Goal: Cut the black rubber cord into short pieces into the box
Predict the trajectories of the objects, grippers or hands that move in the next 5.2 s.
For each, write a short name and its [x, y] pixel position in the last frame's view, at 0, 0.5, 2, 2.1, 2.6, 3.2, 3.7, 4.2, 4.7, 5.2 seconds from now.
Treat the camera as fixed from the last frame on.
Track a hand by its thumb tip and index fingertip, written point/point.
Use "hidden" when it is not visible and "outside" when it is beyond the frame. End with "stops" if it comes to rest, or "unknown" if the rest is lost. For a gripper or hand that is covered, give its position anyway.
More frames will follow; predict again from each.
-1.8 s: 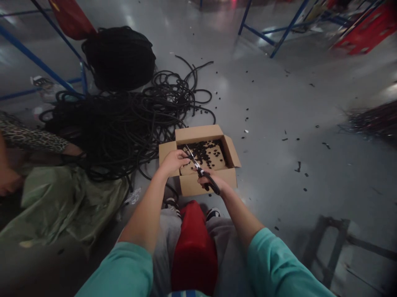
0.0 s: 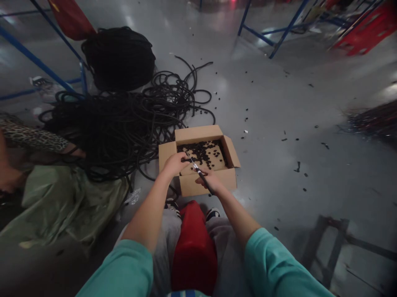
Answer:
left hand: [188, 163]/[188, 162] [191, 163]/[192, 161] [192, 160]/[189, 161] [192, 159]/[189, 161] [192, 161]/[189, 158] [192, 161]/[191, 161] [190, 160]/[190, 161] [192, 161]/[189, 165] [193, 156]/[188, 162] [194, 158]/[190, 164]

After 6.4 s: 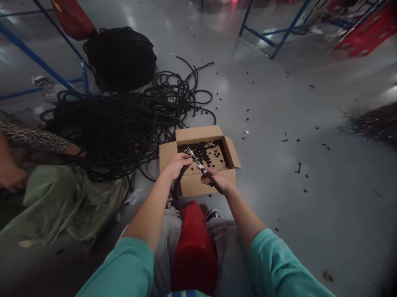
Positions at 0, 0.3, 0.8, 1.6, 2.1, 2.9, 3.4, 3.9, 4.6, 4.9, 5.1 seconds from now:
black rubber cord: [183, 169] [182, 168] [184, 159] [184, 162] [186, 160] [184, 164] [185, 159] [184, 166] stops

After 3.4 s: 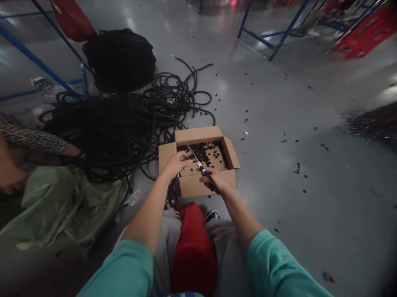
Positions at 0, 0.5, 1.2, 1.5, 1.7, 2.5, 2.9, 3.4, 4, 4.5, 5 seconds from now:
black rubber cord: [184, 160] [183, 167] [183, 167] [184, 169] [183, 167] [187, 162] [186, 158] [180, 166] [183, 161] [184, 160] [183, 163]

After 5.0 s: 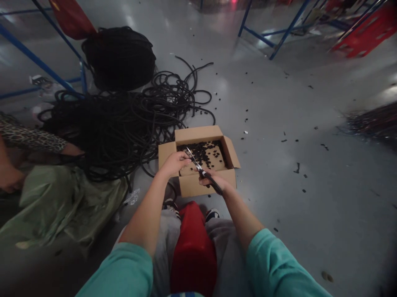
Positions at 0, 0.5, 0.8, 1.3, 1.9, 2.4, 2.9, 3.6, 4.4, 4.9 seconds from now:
left hand: [191, 162]/[189, 162] [190, 159]/[187, 162] [191, 162]/[189, 159] [192, 160]/[191, 162] [190, 154]/[189, 154] [190, 156]/[189, 153] [192, 159]/[189, 157] [189, 160]/[188, 164] stops

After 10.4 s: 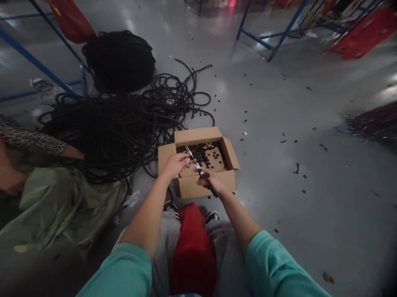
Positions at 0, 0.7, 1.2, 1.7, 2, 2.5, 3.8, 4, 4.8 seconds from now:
left hand: [191, 160]/[191, 161] [191, 162]/[189, 167] [189, 158]/[185, 165] [187, 155]/[188, 153] [185, 154]/[184, 154] [187, 163]/[189, 159] stops

